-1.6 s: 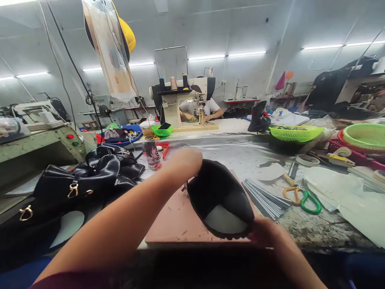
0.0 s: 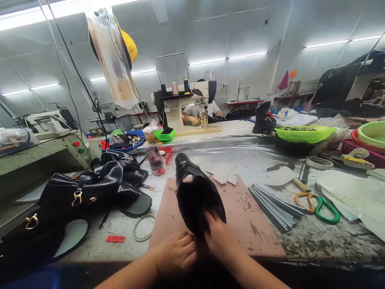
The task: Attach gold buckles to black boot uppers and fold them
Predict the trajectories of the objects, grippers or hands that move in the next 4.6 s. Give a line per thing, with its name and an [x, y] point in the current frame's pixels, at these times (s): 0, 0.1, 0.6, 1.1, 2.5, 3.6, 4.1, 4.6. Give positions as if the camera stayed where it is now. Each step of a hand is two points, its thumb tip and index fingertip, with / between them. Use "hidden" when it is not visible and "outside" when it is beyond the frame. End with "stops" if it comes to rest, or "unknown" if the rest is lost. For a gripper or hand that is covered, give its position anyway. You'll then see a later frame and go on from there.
black boot upper with gold buckle: [196, 193] [197, 195] [197, 193] [203, 188] [210, 185] [204, 189] [200, 190] [197, 188]
left hand: [194, 255]/[193, 257] [198, 259]/[201, 252] [209, 241]/[208, 223] [201, 222]/[201, 226] [237, 266]/[222, 224] [190, 229]/[193, 230] [195, 210]/[199, 206] [195, 219]/[194, 201]
right hand: [210, 231]/[200, 210] [210, 229]/[201, 208] [214, 212]/[210, 190] [221, 223]/[221, 220] [225, 221]/[220, 215] unknown

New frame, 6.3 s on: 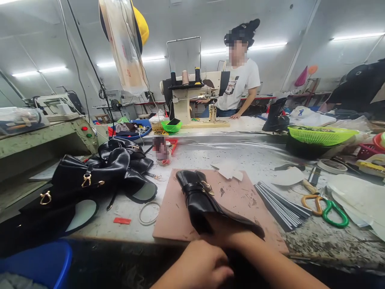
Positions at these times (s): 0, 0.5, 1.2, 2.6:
black boot upper with gold buckle: [208, 206] [209, 198] [208, 200] [208, 196]
left hand: [225, 261]/[227, 260] [189, 215]/[196, 209] [194, 212]/[203, 211] [223, 227]/[221, 226]

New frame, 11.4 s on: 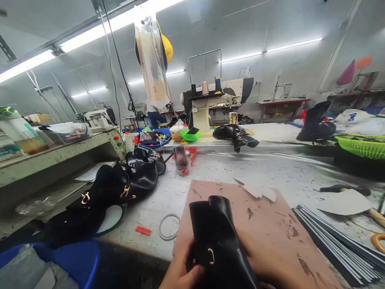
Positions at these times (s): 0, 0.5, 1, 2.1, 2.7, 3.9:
black boot upper with gold buckle: [220, 245] [250, 259] [248, 266] [259, 280] [263, 280] [269, 274]
left hand: [208, 265]/[208, 237] [177, 273]/[186, 251] [230, 251]/[242, 253] [258, 276]/[253, 246] [264, 274]/[253, 252] [246, 246]/[246, 241]
right hand: [222, 252]/[212, 233] outside [257, 255]/[257, 258] [266, 258]/[265, 259] outside [261, 262]/[259, 270]

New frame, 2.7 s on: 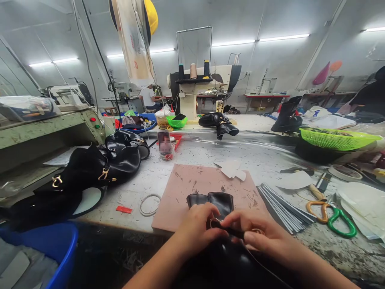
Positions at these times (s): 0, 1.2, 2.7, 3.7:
black boot upper with gold buckle: [220, 237] [226, 233] [224, 239] [230, 240]
left hand: [223, 234]/[217, 219] [212, 215]/[213, 211] [216, 225]/[223, 223] [216, 220]/[225, 225]
right hand: [248, 241]/[248, 245] [222, 225]/[219, 231] [230, 224]/[223, 228] [233, 225]/[228, 226]

